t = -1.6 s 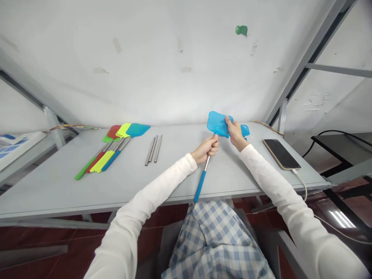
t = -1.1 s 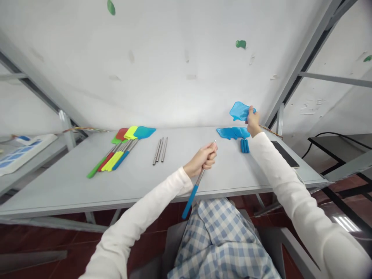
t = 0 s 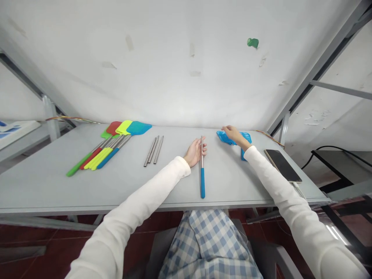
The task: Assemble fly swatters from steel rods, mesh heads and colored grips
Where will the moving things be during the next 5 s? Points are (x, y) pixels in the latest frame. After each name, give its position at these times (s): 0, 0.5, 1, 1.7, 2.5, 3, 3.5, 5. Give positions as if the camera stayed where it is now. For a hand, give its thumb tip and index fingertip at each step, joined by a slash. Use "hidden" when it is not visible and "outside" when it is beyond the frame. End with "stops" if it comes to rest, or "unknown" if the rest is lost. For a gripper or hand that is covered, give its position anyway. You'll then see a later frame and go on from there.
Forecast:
steel rod: (202, 153) (209, 141) (220, 131) (216, 133) (218, 126) (250, 117) (209, 144) (195, 142)
blue grip: (203, 183) (204, 166) (205, 154) (203, 156) (208, 143) (208, 151) (190, 143) (232, 156)
left hand: (199, 139)/(206, 138) (201, 137)/(207, 138) (213, 145)/(215, 145) (212, 146)/(212, 145) (213, 141)/(209, 149) (216, 148)/(210, 156) (191, 138)/(195, 134) (198, 145)/(200, 148)
right hand: (223, 127)/(222, 130) (208, 127)/(210, 131) (230, 118)/(227, 119) (223, 118)/(219, 119) (216, 116)/(223, 124) (254, 102)/(259, 112) (204, 136)/(206, 134) (224, 148)/(235, 149)

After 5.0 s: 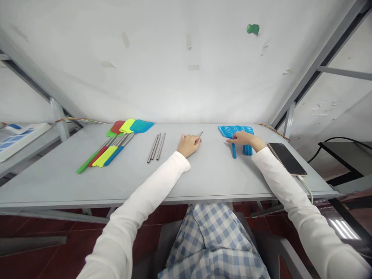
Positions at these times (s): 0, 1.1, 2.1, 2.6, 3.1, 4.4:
steel rod: (196, 138) (165, 143) (160, 148) stops
blue grip: (234, 150) hidden (243, 146) stops
blue mesh swatter head: (142, 126) (142, 126) (142, 126) (149, 127) (225, 131) (220, 132)
steel rod: (127, 139) (127, 139) (129, 140) (136, 140) (195, 139) (190, 135)
blue grip: (113, 156) (113, 156) hidden hidden (162, 148) (169, 136)
left hand: (199, 140)/(201, 143) (166, 147)/(162, 141) (128, 150)/(125, 144) (133, 144)/(128, 142) (190, 143)/(194, 137) (198, 135)/(200, 133)
right hand: (226, 143)/(237, 143) (221, 144)/(219, 144) (219, 147)/(215, 145) (219, 147)/(216, 147) (227, 132)/(229, 128) (229, 137)/(224, 136)

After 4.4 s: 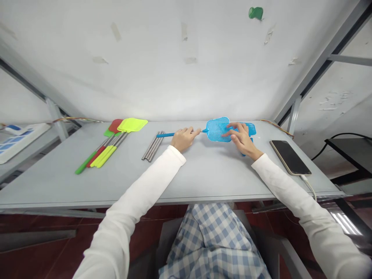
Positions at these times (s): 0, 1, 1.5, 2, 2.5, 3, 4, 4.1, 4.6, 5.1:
blue mesh swatter head: (219, 129) (223, 133) (222, 132) (222, 132) (226, 134) (234, 129) (233, 107) (267, 89) (250, 119) (241, 129)
steel rod: (188, 133) (190, 137) (190, 136) (190, 137) (195, 141) (197, 144) (196, 164) (191, 182) (185, 135) (196, 121)
blue grip: (166, 136) (166, 140) (166, 139) (166, 139) (173, 145) (167, 153) (158, 217) (133, 241) (182, 185) (192, 163)
left hand: (196, 133)/(199, 131) (200, 138)/(199, 138) (200, 137)/(200, 137) (201, 137)/(200, 137) (207, 140)/(206, 140) (212, 142)/(208, 143) (227, 139)/(217, 150) (221, 147)/(210, 158) (187, 102)/(185, 114) (198, 101)/(199, 104)
right hand: (228, 135)/(223, 134) (233, 127)/(230, 129) (231, 134)/(235, 140) (229, 132)/(227, 127) (226, 134)/(227, 134) (234, 129)/(238, 131) (248, 81)/(245, 98) (270, 72)/(263, 92) (241, 108)/(246, 115) (235, 112)/(234, 115)

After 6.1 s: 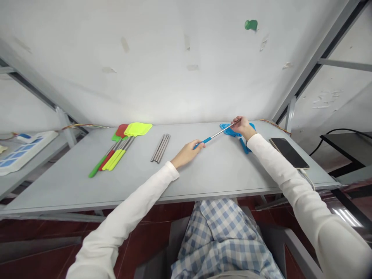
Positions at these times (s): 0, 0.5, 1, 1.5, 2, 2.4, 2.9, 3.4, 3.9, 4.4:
steel rod: (224, 130) (222, 133) (221, 134) (224, 138) (214, 143) (216, 149) (213, 145) (187, 143) (169, 142) (166, 149)
blue grip: (202, 143) (203, 141) (207, 140) (212, 151) (191, 152) (201, 144) (233, 130) (232, 138) hidden hidden
left hand: (205, 144)/(205, 148) (207, 141)/(206, 145) (210, 142)/(207, 142) (213, 150)/(208, 157) (194, 152)/(197, 149) (202, 150)/(205, 147) (217, 147)/(220, 142) (191, 149)/(189, 149) (166, 150)/(168, 146) (133, 151)/(125, 148)
right hand: (237, 119)/(238, 120) (229, 126)/(227, 125) (230, 124)/(226, 127) (230, 122)/(238, 127) (211, 140)/(212, 134) (204, 138)/(205, 139) (229, 124)/(230, 124) (229, 138)/(225, 135) stops

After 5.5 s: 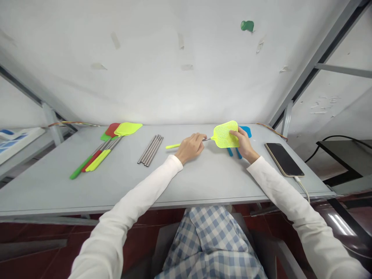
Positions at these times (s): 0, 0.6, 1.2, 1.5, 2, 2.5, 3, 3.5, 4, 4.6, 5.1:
yellow mesh swatter head: (226, 135) (217, 135) (213, 135) (209, 131) (214, 136) (218, 140) (222, 145) (222, 148) (211, 134) (223, 147) (212, 137)
steel rod with yellow grip: (181, 145) (170, 145) (170, 145) (168, 145) (171, 144) (171, 144) (175, 146) (173, 144) (167, 144) (175, 147) (168, 146)
left hand: (202, 143)/(205, 139) (197, 141)/(197, 139) (194, 142)/(195, 143) (191, 139)/(192, 140) (193, 142)/(196, 142) (195, 143)/(197, 144) (199, 146)/(200, 147) (199, 145)/(200, 146) (194, 140)/(194, 141) (201, 147)/(201, 148) (195, 141)/(196, 141)
right hand: (230, 129)/(226, 128) (233, 130)/(225, 130) (226, 138)/(220, 141) (224, 143)/(217, 141) (224, 137)/(224, 129) (230, 132)/(223, 136) (229, 136)/(231, 142) (223, 144)/(218, 142) (219, 148)/(214, 140) (229, 136)/(231, 144) (224, 140)/(219, 142)

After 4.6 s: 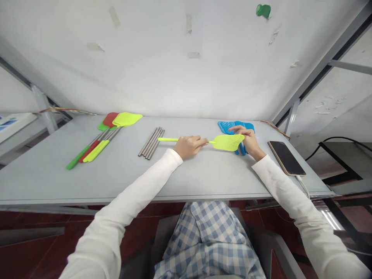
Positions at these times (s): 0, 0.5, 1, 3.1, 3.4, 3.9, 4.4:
yellow mesh swatter head: (228, 143) (218, 132) (222, 137) (252, 119) (239, 124) (236, 130) (236, 130)
steel rod with yellow grip: (178, 140) (171, 139) (174, 135) (166, 129) (170, 128) (182, 127) (209, 129)
left hand: (205, 142)/(204, 142) (198, 135)/(199, 135) (201, 138)/(200, 139) (166, 125)/(172, 124) (166, 123)/(171, 125) (187, 124)/(188, 126) (203, 140)/(201, 142)
right hand: (234, 132)/(236, 140) (229, 135)/(223, 138) (227, 137)/(218, 134) (254, 105)/(252, 110) (240, 114)/(237, 117) (220, 122)/(217, 120) (220, 106)/(215, 119)

